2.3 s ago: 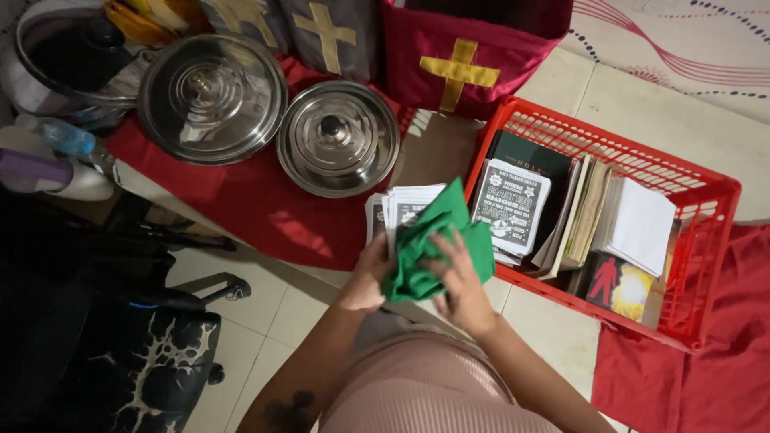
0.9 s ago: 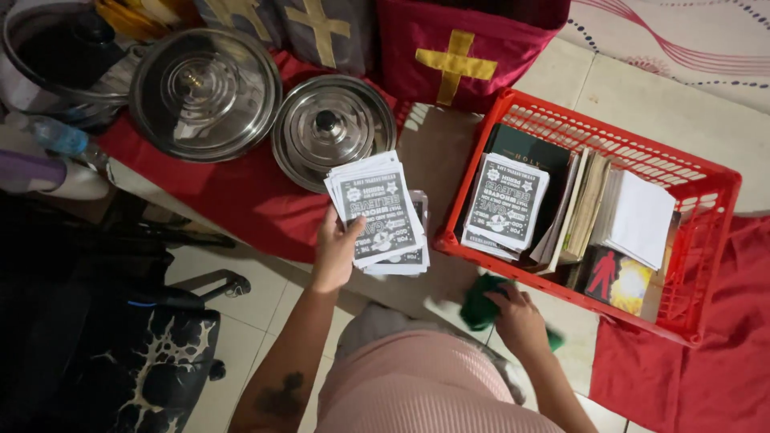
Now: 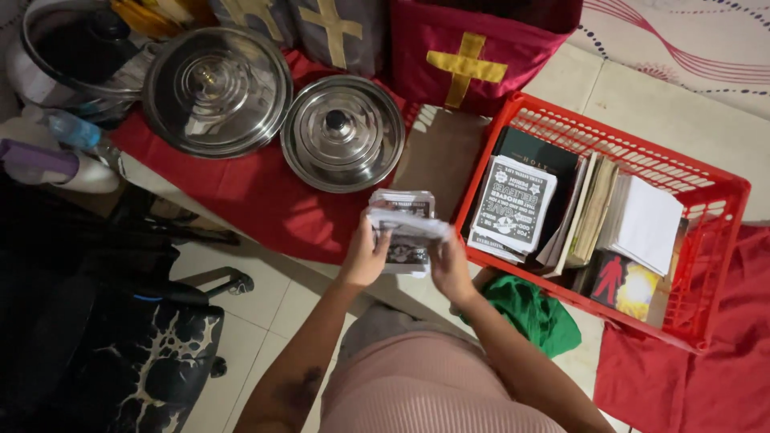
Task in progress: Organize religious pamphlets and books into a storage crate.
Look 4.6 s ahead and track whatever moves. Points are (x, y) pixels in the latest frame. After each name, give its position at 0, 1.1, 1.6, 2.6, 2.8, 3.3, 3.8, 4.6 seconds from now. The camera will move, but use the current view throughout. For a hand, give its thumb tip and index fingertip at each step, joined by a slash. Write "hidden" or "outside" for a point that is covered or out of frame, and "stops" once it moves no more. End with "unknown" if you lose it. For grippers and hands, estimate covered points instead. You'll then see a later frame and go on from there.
green cloth: (533, 313) (533, 313) (533, 313) (533, 313) (533, 313) (520, 305) (536, 295) (480, 214)
stack of black-and-white pamphlets: (407, 231) (404, 227) (404, 226) (424, 208) stops
stack of black-and-white pamphlets: (513, 203) (513, 203) (513, 203) (521, 189) (522, 195) (434, 214) (438, 212) (444, 219)
left hand: (389, 231)/(377, 203) (392, 235)/(389, 226) (387, 218)/(354, 199) (498, 198)/(486, 182) (493, 203)/(494, 191) (420, 215)/(424, 205) (430, 225)/(428, 203) (433, 234)/(447, 216)
right hand: (429, 246)/(429, 230) (418, 246)/(411, 243) (419, 283)/(433, 240) (520, 208)/(535, 192) (528, 216)/(534, 198) (486, 329)/(509, 286) (538, 308)/(540, 288) (450, 258)/(455, 208)

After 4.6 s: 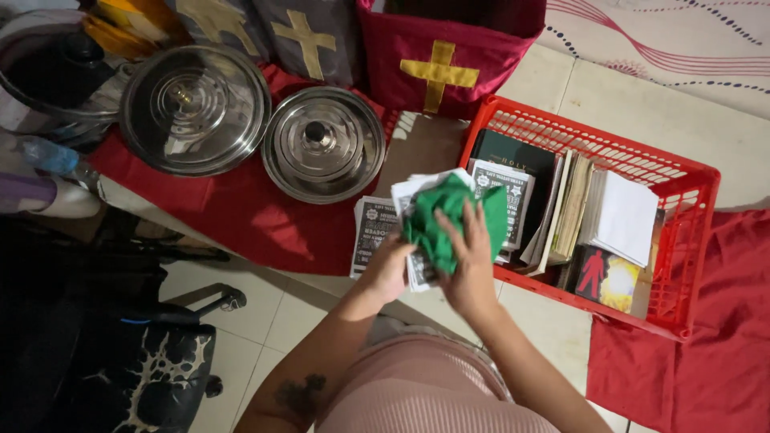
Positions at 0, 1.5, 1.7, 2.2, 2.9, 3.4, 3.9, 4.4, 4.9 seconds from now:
green cloth: (451, 221) (477, 317) (494, 321) (509, 317) stops
stack of black-and-white pamphlets: (428, 226) (381, 204) (382, 204) (479, 214) (430, 216) (391, 238) (401, 235) stops
stack of black-and-white pamphlets: (503, 202) (503, 202) (503, 202) (503, 202) (503, 202) (503, 202) (511, 203) (520, 191) (524, 193)
left hand: (418, 241)/(432, 223) (378, 216)/(369, 200) (379, 218)/(369, 199) (451, 231)/(442, 205) (400, 232)/(391, 198) (370, 249)/(357, 223) (477, 218)/(470, 196) (488, 221)/(480, 194) (486, 220)/(477, 194)
right hand: (436, 264)/(438, 214) (492, 324)/(494, 294) (484, 341)/(504, 293) (473, 236)/(484, 211) (441, 247)/(445, 232) (414, 274)/(423, 238) (518, 214)/(546, 195) (505, 217)/(535, 194) (513, 220)/(524, 201)

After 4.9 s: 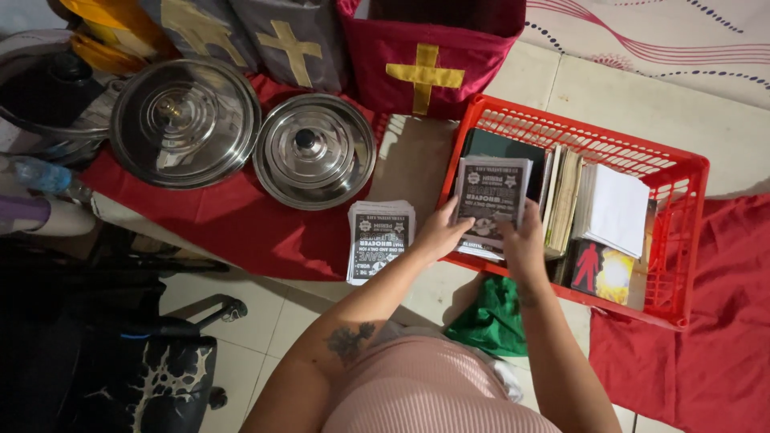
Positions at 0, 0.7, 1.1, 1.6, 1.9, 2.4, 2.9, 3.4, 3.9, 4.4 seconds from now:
green cloth: (491, 319) (491, 319) (491, 319) (485, 305) (452, 257) (462, 247) (505, 257) (523, 244) (473, 233) (491, 294)
stack of black-and-white pamphlets: (492, 197) (506, 213) (442, 228) (425, 227) (461, 224) (459, 229) (464, 245) (471, 244) (456, 224) (411, 221)
left hand: (473, 220)/(463, 195) (472, 218)/(469, 196) (426, 233)/(433, 215) (410, 234)/(414, 216) (433, 252)/(437, 223) (434, 252)/(441, 224) (441, 243)/(448, 222) (448, 242)/(446, 231) (426, 251)/(432, 225) (397, 221)/(397, 204)
right hand: (500, 219)/(510, 200) (513, 231)/(515, 216) (491, 326)/(500, 291) (512, 311)/(497, 287) (436, 300)/(434, 240) (452, 272)/(446, 227) (504, 227)/(470, 222) (528, 222)/(511, 208) (442, 270)/(429, 241) (493, 325)/(483, 320)

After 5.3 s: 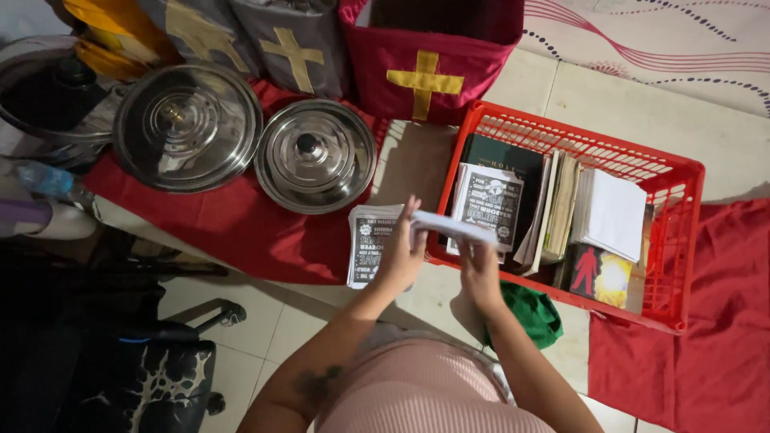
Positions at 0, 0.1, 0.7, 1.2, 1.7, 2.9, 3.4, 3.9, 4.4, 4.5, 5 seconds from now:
green cloth: (527, 315) (527, 315) (527, 315) (527, 315) (527, 315) (527, 315) (516, 307) (475, 279) (474, 252) (480, 248) (453, 291)
stack of black-and-white pamphlets: (454, 230) (450, 236) (379, 242) (387, 245) stops
stack of black-and-white pamphlets: (487, 207) (487, 207) (487, 207) (487, 207) (483, 202) (509, 225) (446, 231) (465, 227) (482, 239) (477, 245) (486, 235)
left hand: (427, 231)/(415, 197) (420, 235)/(406, 201) (364, 249)/(356, 237) (378, 241)/(365, 215) (476, 223)/(455, 196) (473, 232)/(474, 213) (425, 244)/(427, 231) (444, 251)/(440, 240) (444, 273)/(440, 263) (445, 272)/(442, 265) (466, 244)/(456, 211)
right hand: (461, 241)/(463, 232) (457, 244)/(459, 235) (406, 269)/(419, 232) (455, 278)/(448, 236) (484, 222)/(516, 203) (512, 248)/(512, 237) (499, 330)/(498, 302) (472, 302)/(465, 269) (446, 262)/(441, 239) (453, 260)/(456, 235) (480, 248)/(468, 241)

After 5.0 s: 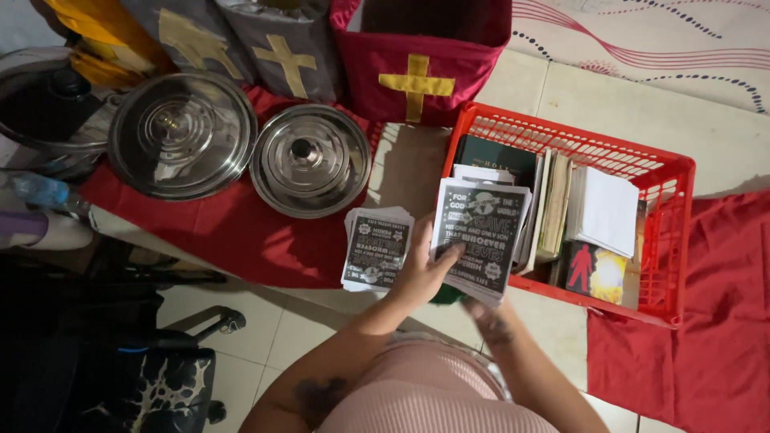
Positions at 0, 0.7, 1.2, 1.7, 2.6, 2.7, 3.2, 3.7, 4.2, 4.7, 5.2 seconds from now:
green cloth: (448, 293) (518, 311) (507, 314) stops
stack of black-and-white pamphlets: (480, 237) (370, 216) (452, 229) (442, 221) (387, 241) stops
stack of black-and-white pamphlets: (484, 177) (484, 177) (484, 177) (484, 177) (484, 177) (477, 203) (489, 204) (541, 187) (533, 188) (540, 194) (531, 197)
left hand: (461, 246)/(451, 214) (364, 228)/(356, 214) (427, 242)/(423, 221) (408, 232)/(409, 212) (397, 242)/(391, 216) (438, 236)/(434, 209) (474, 223)/(466, 203) (476, 219)/(458, 184) (466, 204)/(462, 176) (469, 218)/(467, 187) (464, 219)/(464, 182)
right hand: (475, 250)/(464, 244) (495, 323)/(496, 302) (466, 249)/(470, 226) (454, 241)/(455, 227) (486, 221)/(486, 212) (499, 211)/(516, 195) (492, 212)/(512, 200) (509, 216)/(513, 203) (501, 216)/(503, 203) (503, 229)/(508, 220) (500, 227)/(508, 217)

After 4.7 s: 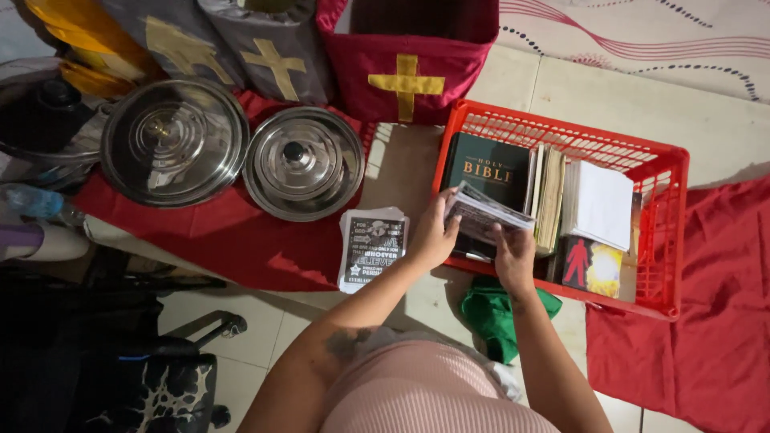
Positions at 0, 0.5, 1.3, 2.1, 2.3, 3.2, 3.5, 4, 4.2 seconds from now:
green cloth: (498, 315) (498, 315) (502, 304) (481, 223) (438, 253) (471, 306) (485, 312) (466, 316) (466, 316)
stack of black-and-white pamphlets: (487, 215) (481, 217) (420, 235) (445, 256) (466, 237) (410, 226) (387, 214) (384, 223) (383, 235)
left hand: (460, 219)/(457, 189) (455, 220)/(453, 183) (406, 237)/(406, 228) (447, 251)/(444, 233) (445, 255)/(446, 236) (406, 225)/(396, 223) (380, 221)/(372, 209) (379, 232)/(372, 216) (379, 242)/(374, 222)
right hand: (496, 228)/(500, 219) (492, 227)/(500, 217) (487, 327)/(490, 301) (496, 226)/(511, 204) (453, 253)/(454, 231) (482, 287)/(474, 270) (493, 321)/(490, 298) (447, 278)/(467, 238) (420, 242)/(422, 224)

